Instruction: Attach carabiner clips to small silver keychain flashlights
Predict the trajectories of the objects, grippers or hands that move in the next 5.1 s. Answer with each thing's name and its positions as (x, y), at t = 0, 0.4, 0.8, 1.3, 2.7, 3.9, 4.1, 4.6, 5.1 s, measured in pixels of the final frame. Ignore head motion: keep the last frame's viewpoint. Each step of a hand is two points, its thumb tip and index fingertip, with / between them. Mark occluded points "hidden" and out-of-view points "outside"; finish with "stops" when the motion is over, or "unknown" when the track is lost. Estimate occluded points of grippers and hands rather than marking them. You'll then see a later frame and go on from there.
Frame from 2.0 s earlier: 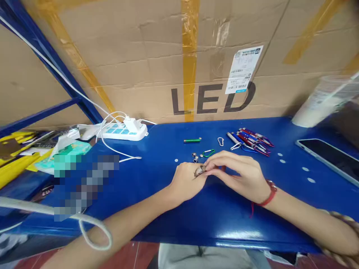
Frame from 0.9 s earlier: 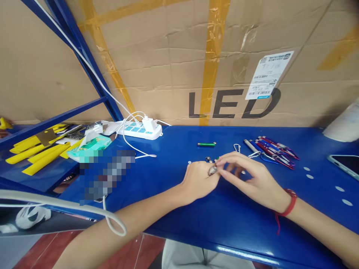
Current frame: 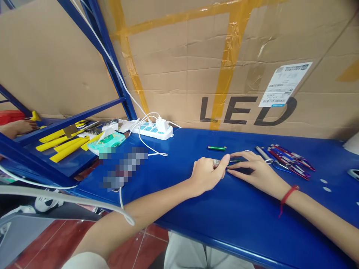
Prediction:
silver keychain flashlight body: (216, 163) (216, 165) (219, 170) (221, 173) (213, 156) stops
left hand: (227, 155)/(222, 180) (227, 159)/(225, 175) (226, 165)/(221, 180) (223, 171)/(217, 180) (220, 152)/(221, 161) (223, 155)/(221, 162) (223, 156)/(220, 162) (224, 159)/(221, 162) (223, 155)/(222, 159)
right hand: (230, 171)/(228, 171) (230, 170)/(229, 170) (239, 168)/(232, 166) (236, 173)/(227, 173) (228, 177)/(215, 173) (231, 169)/(227, 166) (232, 168)/(227, 166) (232, 170)/(228, 167) (236, 163)/(230, 161)

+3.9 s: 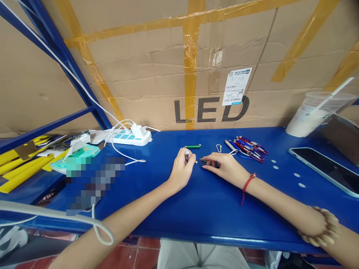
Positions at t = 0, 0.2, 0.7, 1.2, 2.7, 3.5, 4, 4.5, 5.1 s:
silver keychain flashlight body: (187, 157) (187, 157) (189, 157) (187, 156) (200, 167) (200, 167) (200, 161) (199, 161) (201, 166)
small silver flashlight end cap: hidden hidden hidden (202, 158) (208, 163) (207, 165) (208, 158) (206, 158) (208, 163)
left hand: (193, 153)/(193, 160) (194, 154)/(192, 160) (195, 156)/(193, 160) (193, 153)/(193, 157) (204, 170)/(207, 168) (203, 168)/(209, 163) (203, 164)/(207, 156) (201, 163)/(205, 157) (204, 168)/(208, 163)
right hand: (203, 165)/(200, 162) (204, 164)/(200, 163) (204, 165)/(201, 164) (206, 158)/(201, 157) (209, 162)/(210, 164) (208, 165)/(208, 166) (207, 159)/(208, 165) (208, 160)/(208, 157) (207, 162)/(212, 163)

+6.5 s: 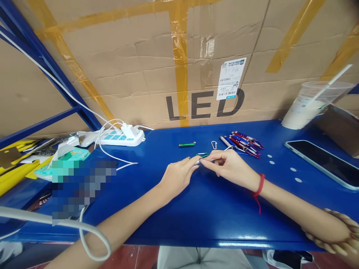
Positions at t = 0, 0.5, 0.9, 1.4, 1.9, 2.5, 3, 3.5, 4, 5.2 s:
silver keychain flashlight body: (197, 163) (196, 165) (195, 169) (198, 171) (199, 167) (196, 168) (200, 176) (200, 175) (200, 176) (196, 169)
small silver flashlight end cap: hidden hidden hidden hidden (203, 166) (205, 171) (207, 175) (205, 175) hidden (204, 168)
left hand: (197, 166)/(201, 158) (199, 166)/(197, 168) (197, 170)/(194, 173) (200, 172)/(196, 174) (199, 168)/(197, 169) (195, 169)/(195, 170) (203, 177)/(203, 181) (200, 177)/(199, 179) (196, 173)/(195, 174) (200, 168)/(201, 171)
right hand: (200, 162)/(201, 168) (201, 163)/(202, 167) (197, 169)/(201, 175) (198, 172)/(210, 178) (199, 166)/(211, 174) (196, 167)/(203, 176) (205, 178)/(207, 173) (203, 176)/(210, 180) (199, 175)/(213, 184) (208, 165)/(205, 167)

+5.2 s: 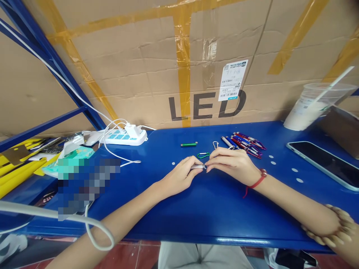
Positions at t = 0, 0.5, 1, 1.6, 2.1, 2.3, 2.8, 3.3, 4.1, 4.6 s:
silver keychain flashlight body: (197, 167) (199, 169) (199, 168) (198, 164) (184, 154) (178, 153) (180, 151) (181, 152) (183, 153) (180, 151)
small silver flashlight end cap: (205, 167) (206, 169) (205, 167) (204, 162) (209, 161) (211, 161) (215, 160) stops
left hand: (202, 167)/(203, 170) (200, 169)/(204, 171) (200, 169)/(204, 169) (199, 165)/(203, 165) (189, 152)/(188, 150) (185, 148)/(184, 147) (184, 147)/(187, 152) (187, 148)/(190, 154) (190, 150)/(192, 154) (186, 148)/(188, 152)
right hand: (210, 164)/(206, 166) (209, 167)/(206, 171) (207, 165)/(205, 169) (202, 163)/(204, 165) (212, 152)/(218, 155) (211, 159)/(215, 161) (211, 150)/(211, 151) (233, 124)/(247, 152) (243, 133)/(266, 166) (235, 137)/(260, 165)

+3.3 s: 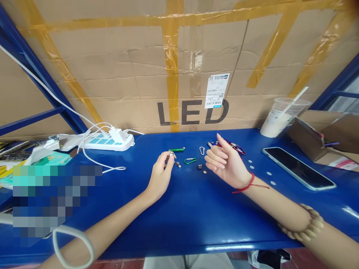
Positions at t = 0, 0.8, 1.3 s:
right hand: (216, 133)/(228, 159) (223, 142)/(244, 173) (217, 146)/(239, 172)

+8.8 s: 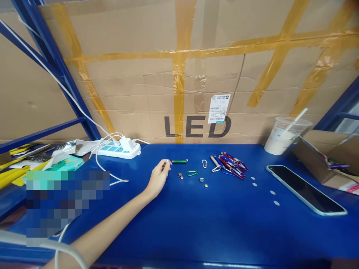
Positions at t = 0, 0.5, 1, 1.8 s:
silver keychain flashlight body: (165, 166) (165, 165) (163, 165) (190, 190)
left hand: (170, 160)/(172, 166) (171, 161)/(172, 166) (172, 162)/(171, 161) (190, 193)/(191, 186)

